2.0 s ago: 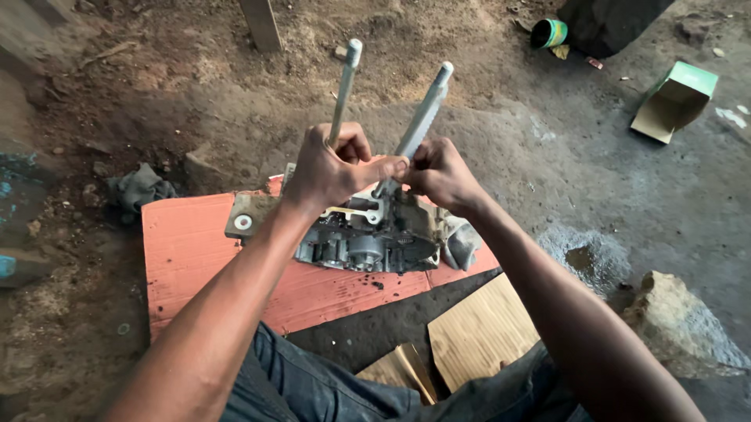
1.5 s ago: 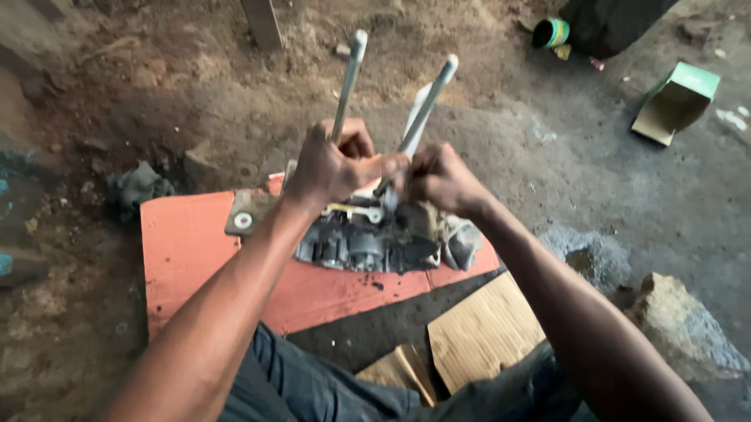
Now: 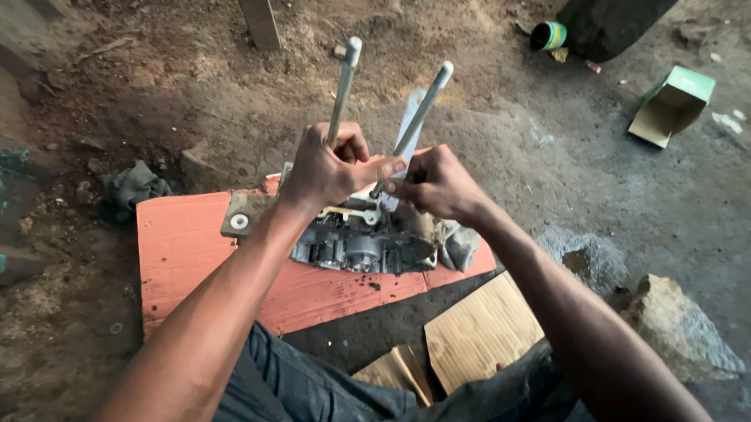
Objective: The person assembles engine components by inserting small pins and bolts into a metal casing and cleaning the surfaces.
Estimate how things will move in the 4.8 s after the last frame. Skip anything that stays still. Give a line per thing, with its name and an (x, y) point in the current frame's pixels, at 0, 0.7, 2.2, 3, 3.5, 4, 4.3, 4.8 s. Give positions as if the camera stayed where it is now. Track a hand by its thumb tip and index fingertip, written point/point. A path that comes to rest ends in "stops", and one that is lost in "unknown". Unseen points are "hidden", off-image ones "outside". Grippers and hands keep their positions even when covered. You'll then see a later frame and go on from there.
flat metal scraper blade: (404, 147) (413, 153) (414, 152) (405, 163) (415, 157) (419, 158) (408, 172) (425, 165)
right hand: (388, 187)/(405, 197) (395, 190)/(399, 194) (393, 195)/(392, 193) (394, 202)/(391, 199) (397, 196)/(394, 195) (395, 196)/(395, 197) (390, 212)/(391, 211) (392, 199)/(391, 201)

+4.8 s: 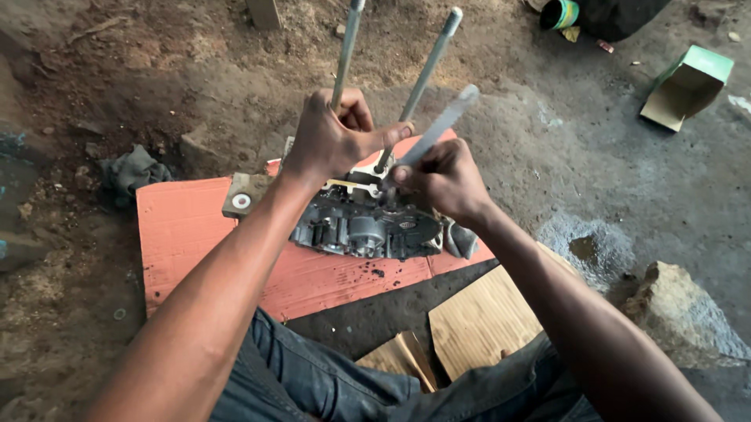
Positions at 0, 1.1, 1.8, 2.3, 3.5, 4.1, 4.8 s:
flat metal scraper blade: (432, 135) (448, 115) (457, 184) (461, 237) stops
grey cloth rag: (461, 240) (461, 240) (461, 227) (433, 148) (397, 163) (396, 176) (393, 120)
right hand: (397, 176)/(396, 179) (432, 149)/(424, 149) (464, 230)/(465, 211) (443, 174)/(436, 135) (396, 190)/(399, 193) (396, 200)/(401, 191) (398, 155)/(399, 149)

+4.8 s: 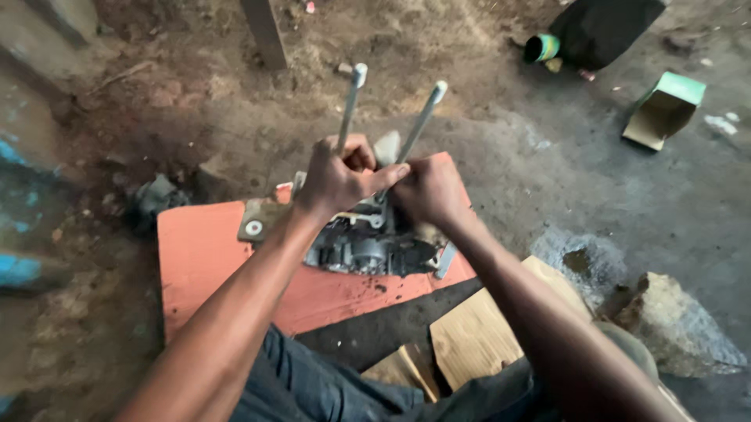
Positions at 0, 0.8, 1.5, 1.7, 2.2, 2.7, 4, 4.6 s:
flat metal scraper blade: (446, 260) (446, 260) (446, 260) (478, 242) (469, 240) hidden (521, 219) (426, 137)
grey cloth rag: (391, 158) (414, 143) (504, 235) (486, 248) stops
right hand: (398, 185)/(398, 179) (403, 154)/(412, 144) (449, 261)/(466, 254) (445, 265)/(464, 265) (445, 260)/(457, 258) (491, 232)/(504, 233) (507, 209)/(516, 208) (409, 163)/(406, 165)

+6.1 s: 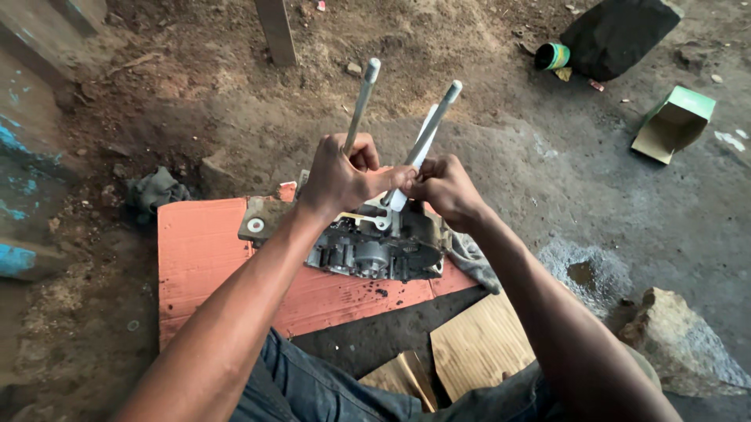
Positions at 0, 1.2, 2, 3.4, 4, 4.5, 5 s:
flat metal scraper blade: (414, 159) (422, 165) (416, 177) (460, 177) (436, 149) (425, 151) (427, 153)
right hand: (405, 182)/(401, 181) (404, 183)/(406, 192) (399, 201)/(403, 204) (458, 178)/(460, 175) (414, 167)/(416, 177) (408, 171)/(413, 180) (417, 166)/(419, 174)

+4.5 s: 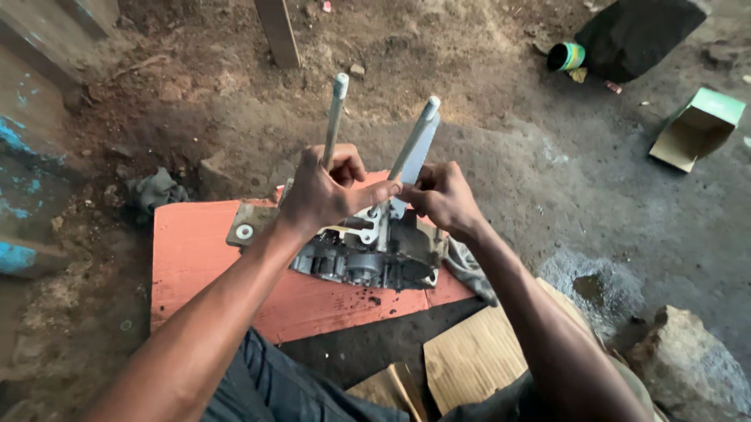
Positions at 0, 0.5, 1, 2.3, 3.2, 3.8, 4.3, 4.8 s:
flat metal scraper blade: (415, 162) (418, 163) (426, 155) (407, 158) (444, 204) (462, 227) (501, 174) (425, 153)
right hand: (397, 183)/(403, 191) (407, 177)/(410, 185) (405, 179)/(404, 186) (398, 186)/(405, 195) (486, 225)/(490, 215) (461, 247)/(473, 241) (496, 167)/(492, 165) (405, 178)/(407, 174)

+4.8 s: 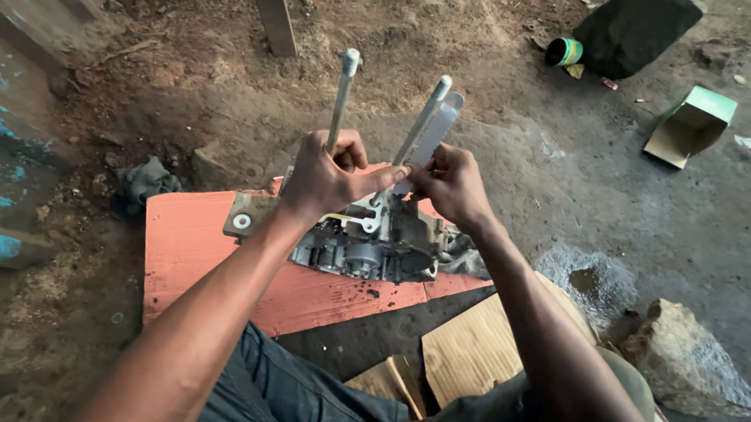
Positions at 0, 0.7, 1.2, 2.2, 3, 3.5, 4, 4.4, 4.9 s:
flat metal scraper blade: (427, 144) (420, 144) (419, 149) (418, 151) (424, 150) (418, 156) (409, 159) (404, 167) (420, 166)
right hand: (407, 169)/(409, 165) (401, 184)/(410, 187) (407, 183)/(409, 180) (407, 179)/(415, 181) (407, 186)/(410, 184) (401, 197)/(405, 191) (406, 206)/(397, 200) (403, 215)/(402, 210) (408, 206)/(410, 202)

